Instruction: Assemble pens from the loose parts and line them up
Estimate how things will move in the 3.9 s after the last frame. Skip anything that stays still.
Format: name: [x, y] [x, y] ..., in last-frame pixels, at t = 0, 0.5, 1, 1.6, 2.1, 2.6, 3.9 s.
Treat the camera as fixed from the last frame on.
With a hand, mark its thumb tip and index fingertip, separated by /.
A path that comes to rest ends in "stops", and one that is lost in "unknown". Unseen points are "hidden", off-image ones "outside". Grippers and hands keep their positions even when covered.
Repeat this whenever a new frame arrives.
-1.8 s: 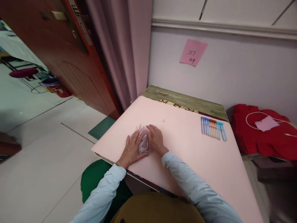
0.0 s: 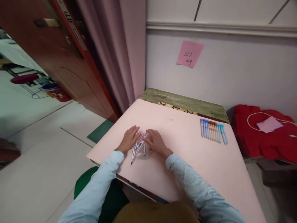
bunch of colored pens: [213, 131] [213, 131] [213, 131] [213, 131] [213, 131] [211, 128] [192, 123]
left hand: [139, 135]/[140, 129] [142, 137]/[144, 133] [130, 136]/[133, 131] [164, 153]/[165, 155] [181, 156]/[180, 160] [191, 132]/[190, 131] unknown
right hand: [144, 139]/[145, 132] [140, 146]/[143, 136] [142, 158]/[146, 139] [203, 133]/[203, 135] [201, 128]/[207, 127] [214, 124]/[227, 129] [190, 128]/[198, 127]

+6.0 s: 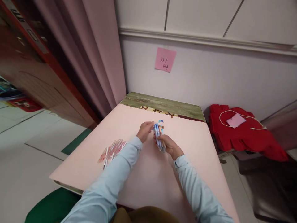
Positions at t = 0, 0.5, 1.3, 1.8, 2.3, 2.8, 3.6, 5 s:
bunch of colored pens: [159, 136] [154, 135] [152, 136] [145, 133] [143, 145] [144, 150] [150, 145] [157, 148]
small colored pen caps: [161, 124] [161, 124] [161, 124] [150, 124] [147, 126] [149, 127] [153, 129] [154, 129]
left hand: [156, 122]/[155, 125] [161, 142]/[158, 130] [161, 139]/[159, 139] [153, 135]/[150, 136] [150, 147]/[147, 145] [150, 149]/[148, 150] [157, 140]/[154, 142] [146, 134]/[144, 126]
right hand: [157, 138]/[156, 137] [150, 139]/[152, 133] [169, 117]/[170, 115] [154, 120]/[153, 118] [149, 127]/[148, 123] [152, 130]/[153, 131] [152, 146]/[154, 147] [157, 134]/[159, 128]

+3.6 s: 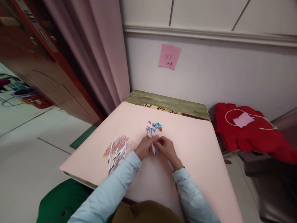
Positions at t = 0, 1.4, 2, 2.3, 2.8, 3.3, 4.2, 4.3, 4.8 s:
bunch of colored pens: [153, 142] [160, 145] [160, 145] [160, 145] [161, 144] [157, 149] stops
orange pen: hidden hidden hidden hidden hidden [154, 147] [150, 136] [149, 133] [144, 125]
left hand: [160, 137]/[156, 139] [149, 131]/[147, 123] [144, 129]/[147, 124] [143, 141]/[145, 143] [157, 148]/[157, 147] [152, 146]/[153, 147] [151, 129]/[154, 127] [150, 128]/[154, 126] [148, 124]/[147, 127]
right hand: [155, 142]/[157, 143] [160, 131]/[162, 125] [163, 129]/[166, 126] [163, 146]/[168, 151] [163, 150]/[166, 153] [174, 144]/[175, 146] [155, 134]/[154, 140] [153, 133]/[153, 139] [153, 128]/[148, 136]

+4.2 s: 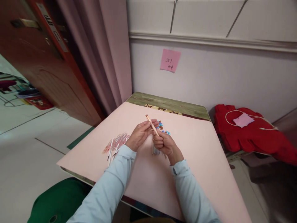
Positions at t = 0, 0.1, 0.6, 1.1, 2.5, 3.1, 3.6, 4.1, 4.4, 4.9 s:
orange pen: [152, 125] [150, 122] [142, 109] [142, 110] [139, 120] [145, 120] stops
orange pen: hidden hidden [152, 144] [152, 144] [152, 144] [152, 144] [154, 141] [154, 141] [154, 135] [151, 120]
left hand: [152, 122]/[156, 121] [152, 121]/[155, 121] [149, 119]/[148, 123] [147, 119]/[146, 123] [142, 127]/[140, 127] [151, 130]/[150, 133] [156, 138]/[153, 140] [157, 139]/[154, 142] [157, 135]/[153, 139] [154, 123]/[156, 124]
right hand: [156, 128]/[155, 134] [154, 127]/[154, 134] [154, 123]/[150, 132] [154, 123]/[151, 131] [151, 131]/[151, 129] [155, 139]/[160, 140] [164, 137]/[164, 137] [163, 133]/[162, 136] [164, 131]/[164, 134] [155, 126]/[153, 132]

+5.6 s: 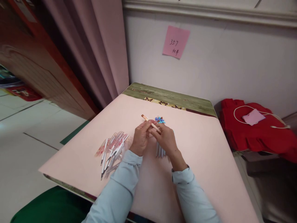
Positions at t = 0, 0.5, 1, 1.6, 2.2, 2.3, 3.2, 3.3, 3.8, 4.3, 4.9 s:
orange pen: [150, 123] [148, 121] [150, 123] [145, 122] [147, 125] [150, 126] [152, 129] stops
light blue pen: hidden hidden hidden [157, 145] [157, 145] [157, 145] [157, 145] [161, 142] [153, 125] [152, 125] [148, 122]
peach pen barrel: hidden hidden hidden [170, 128] [165, 127] [157, 130] [151, 133] stops
left hand: [152, 121]/[153, 122] [151, 121]/[152, 121] [152, 121]/[153, 123] [149, 124]/[148, 128] [149, 127]/[147, 131] [149, 126]/[146, 131] [149, 123]/[149, 130] [154, 125]/[154, 129] [154, 123]/[159, 122] [152, 122]/[154, 123] [150, 121]/[151, 122]
right hand: [152, 128]/[152, 129] [156, 125]/[155, 131] [158, 124]/[155, 136] [167, 128]/[167, 129] [162, 127]/[159, 126] [157, 130]/[154, 130] [160, 139]/[161, 139] [162, 134]/[163, 137] [155, 125]/[154, 134] [158, 123]/[155, 134] [155, 129]/[160, 131]

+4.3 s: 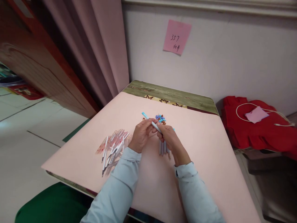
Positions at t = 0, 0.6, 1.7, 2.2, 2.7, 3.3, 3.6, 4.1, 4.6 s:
periwinkle blue pen: hidden [160, 147] [160, 147] [160, 147] [163, 129] [154, 122] [152, 121] [150, 119] [145, 117]
left hand: [152, 120]/[154, 121] [150, 118]/[151, 120] [141, 123]/[141, 126] [141, 122]/[143, 124] [156, 123]/[158, 124] [154, 121]/[159, 121] [153, 120]/[155, 120] [153, 120]/[155, 121] [151, 120]/[149, 122]
right hand: [157, 121]/[154, 132] [154, 127]/[160, 129] [154, 131]/[151, 127] [157, 141]/[164, 137] [163, 132]/[163, 136] [157, 123]/[155, 132] [156, 122]/[156, 132] [157, 123]/[156, 132] [160, 127]/[162, 131]

